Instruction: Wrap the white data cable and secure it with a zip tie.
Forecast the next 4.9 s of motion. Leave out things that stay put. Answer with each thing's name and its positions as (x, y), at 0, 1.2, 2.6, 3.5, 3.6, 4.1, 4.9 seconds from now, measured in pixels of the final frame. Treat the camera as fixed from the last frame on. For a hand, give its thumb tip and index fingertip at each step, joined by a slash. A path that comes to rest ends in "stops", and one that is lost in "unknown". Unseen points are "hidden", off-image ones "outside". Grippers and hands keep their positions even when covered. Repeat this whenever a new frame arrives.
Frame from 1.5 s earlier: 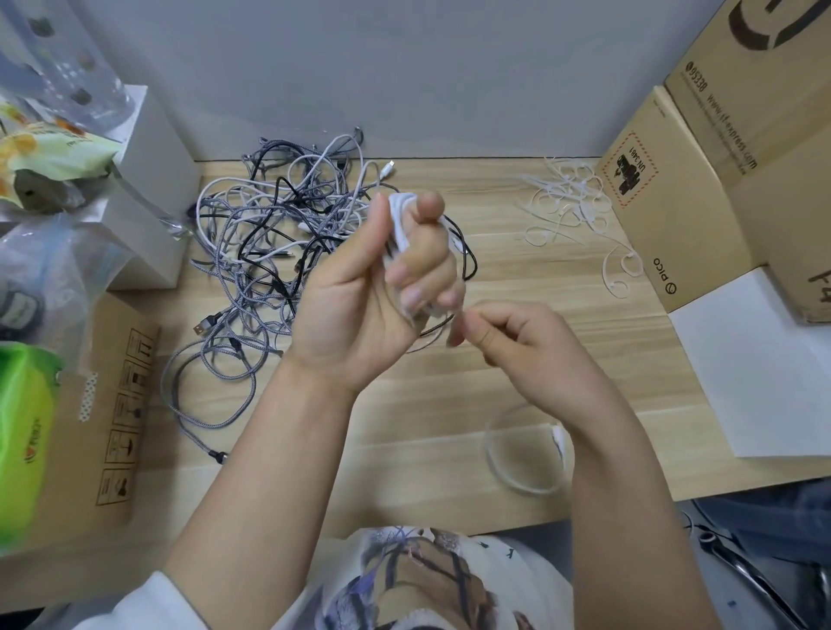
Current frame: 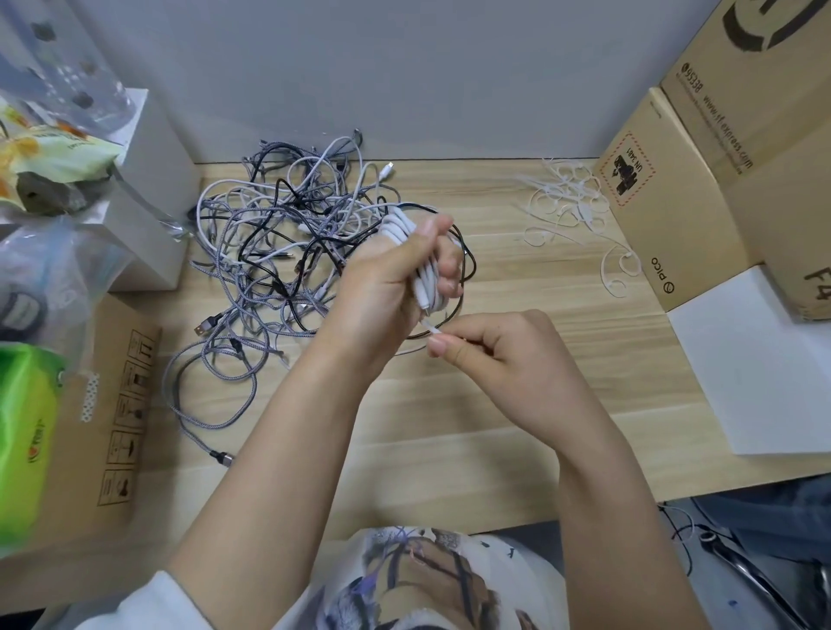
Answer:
white data cable: (418, 260) (399, 273) (463, 314) (473, 254) (462, 248) (457, 246) (451, 271)
white zip tie: (538, 236) (538, 236) (538, 236) (538, 236) (538, 236) (521, 243) (448, 300)
left hand: (436, 226)/(451, 231) (373, 207)/(449, 227) (468, 236)/(487, 343) (492, 250)/(497, 244) (472, 250)/(484, 241) (458, 238)/(472, 246) (466, 275)/(458, 262)
right hand: (428, 334)/(447, 365) (445, 328)/(450, 361) (444, 302)/(443, 292) (487, 214)/(458, 229) (502, 207)/(482, 213) (524, 246)/(515, 251) (468, 294)/(473, 300)

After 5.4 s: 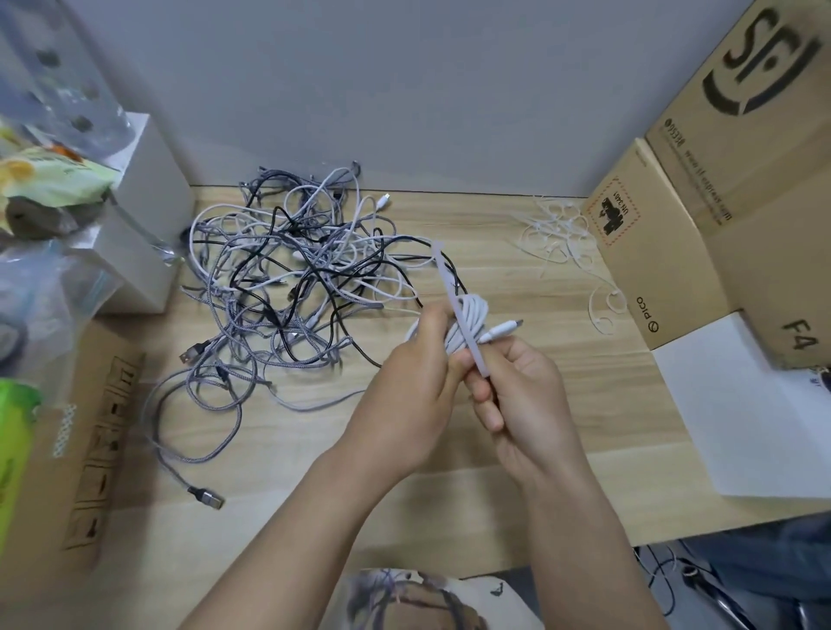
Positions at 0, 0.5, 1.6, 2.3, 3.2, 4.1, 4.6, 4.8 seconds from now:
white data cable: (465, 327) (451, 320) (445, 316) (448, 315) (449, 312) (468, 312) (471, 321) (463, 325)
white zip tie: (467, 331) (441, 318) (494, 308) (458, 329) (452, 324) (466, 318) (471, 322) (475, 318)
left hand: (473, 341)/(479, 304) (457, 328)/(461, 310) (454, 316)/(462, 327) (455, 323)/(463, 334) (451, 320)/(460, 330) (473, 330)/(483, 328) (472, 345)/(483, 360) (477, 357)/(482, 378)
right hand: (466, 353)/(465, 358) (467, 349)/(455, 346) (489, 334)/(466, 390) (468, 336)/(478, 396) (460, 331)/(476, 394) (477, 326)/(500, 389) (476, 323)/(477, 390) (474, 324)/(471, 387)

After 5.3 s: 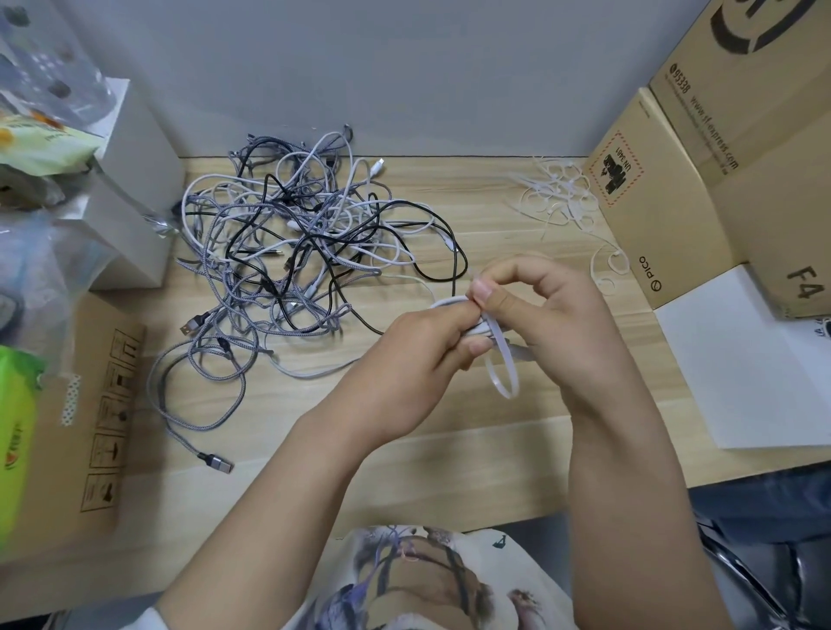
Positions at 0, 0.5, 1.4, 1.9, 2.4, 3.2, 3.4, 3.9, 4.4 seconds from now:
white data cable: (470, 320) (482, 329) (472, 304) (482, 322) (476, 314) (468, 294) (488, 306) (489, 314) (493, 311)
white zip tie: (504, 357) (487, 305) (484, 304) (503, 294) (520, 286) (520, 294) (538, 290) (519, 305) (537, 298)
left hand: (488, 333)/(470, 355) (478, 334)/(487, 349) (496, 327)/(503, 327) (481, 261)/(515, 299) (485, 290)/(483, 298) (476, 300)/(507, 284) (502, 323)/(529, 310) (506, 361)/(521, 348) (514, 345)/(526, 331)
right hand: (466, 284)/(471, 300) (518, 219)/(505, 248) (560, 234)/(545, 272) unknown

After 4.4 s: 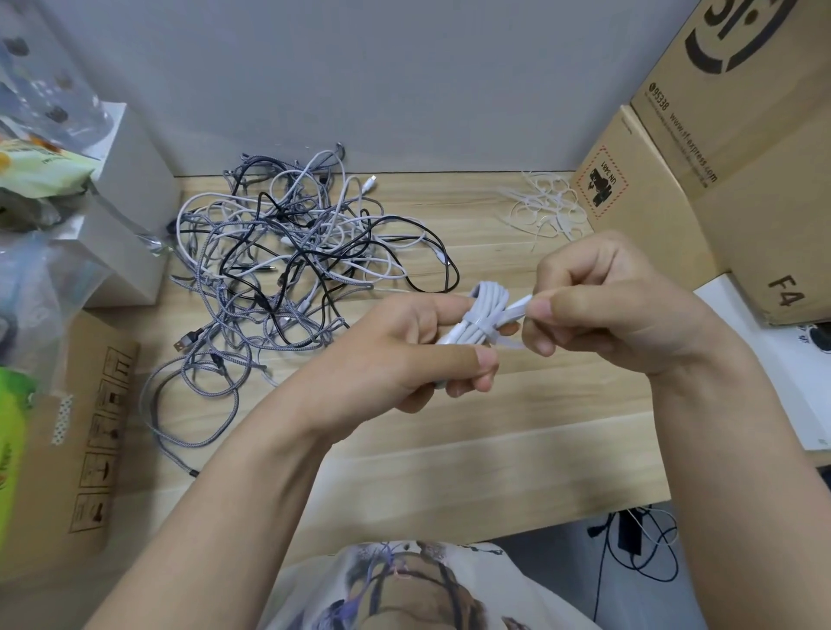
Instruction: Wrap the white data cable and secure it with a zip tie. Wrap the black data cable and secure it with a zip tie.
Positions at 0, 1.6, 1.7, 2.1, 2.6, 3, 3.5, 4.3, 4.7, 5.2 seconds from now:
white data cable: (476, 325) hidden hidden (594, 326) (608, 307) (590, 330) (575, 330) (540, 329) stops
white zip tie: (517, 312) hidden hidden (458, 299) (562, 353) (569, 381) (566, 379) (545, 381) stops
black data cable: (392, 279) (392, 279) (392, 279) (392, 279) (392, 279) (392, 279) (392, 279) (389, 313) (391, 321) (367, 328)

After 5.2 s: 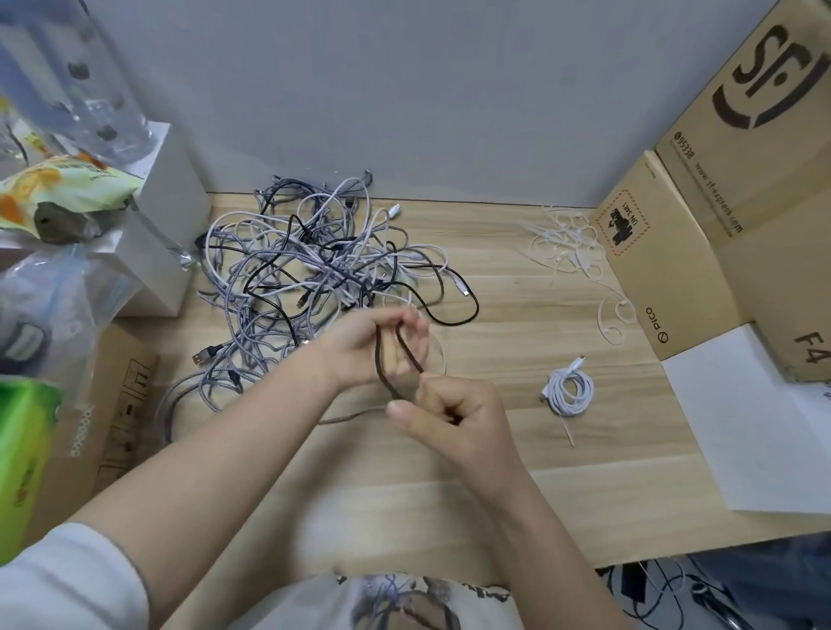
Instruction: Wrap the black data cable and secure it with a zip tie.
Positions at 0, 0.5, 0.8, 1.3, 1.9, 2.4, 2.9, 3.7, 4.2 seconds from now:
black data cable: (396, 364) (392, 340) (430, 322) (461, 398) (443, 375) (420, 339) (454, 362) (436, 326) (470, 428)
tangled pile of cables: (296, 286) (296, 286) (296, 286) (296, 286) (310, 279) (313, 289) (317, 292) (310, 290) (310, 290)
left hand: (418, 312)/(418, 310) (425, 272)/(438, 280) (446, 374)/(443, 400) (430, 309)/(449, 300) (384, 248)/(402, 250) (390, 227)/(404, 244) (322, 241)/(322, 240) (348, 192)/(359, 190) (464, 314)/(455, 325)
right hand: (388, 405)/(454, 426) (464, 362)/(472, 338) (410, 345)/(415, 320) (444, 338)/(445, 353) (449, 320)/(473, 318) (403, 248)/(398, 284) (524, 263)/(573, 333) (466, 274)/(513, 313) (447, 412)/(446, 377)

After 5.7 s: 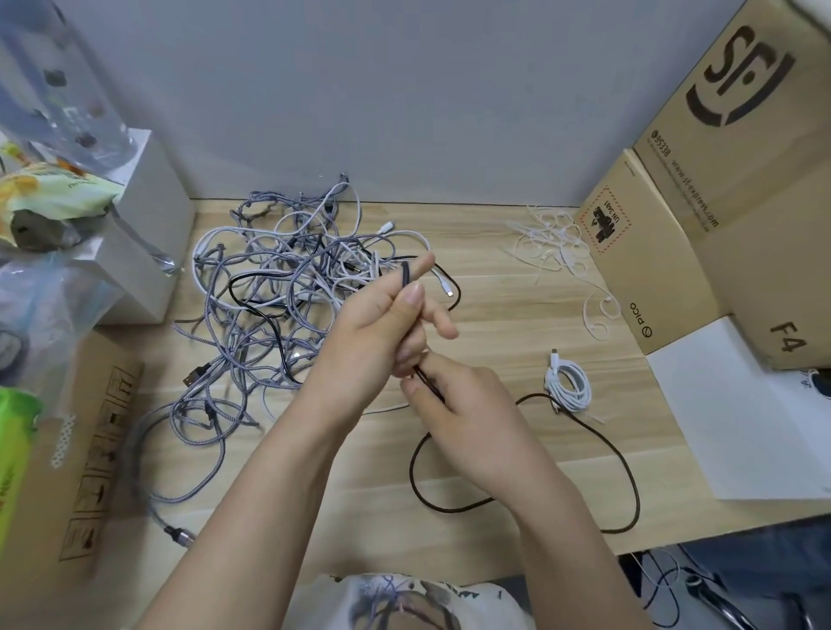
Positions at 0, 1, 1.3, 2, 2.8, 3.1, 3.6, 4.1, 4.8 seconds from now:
black data cable: (480, 442) (478, 440) (478, 448) (496, 407) (487, 396) (494, 329) (444, 309) (479, 344) (478, 308)
left hand: (425, 283)/(444, 261) (462, 295)/(460, 349) (485, 285)/(523, 304) (493, 316)/(493, 280) (476, 305)/(464, 349) (466, 254)/(508, 268) (468, 275)/(467, 236) (483, 323)/(495, 330) (459, 251)/(527, 246)
right hand: (403, 373)/(399, 388) (484, 295)/(476, 290) (455, 344)/(432, 353) (455, 377)/(478, 416) (479, 305)/(481, 312) (492, 299)/(485, 324) (409, 371)/(427, 387) (459, 369)/(458, 358) (466, 302)/(453, 348)

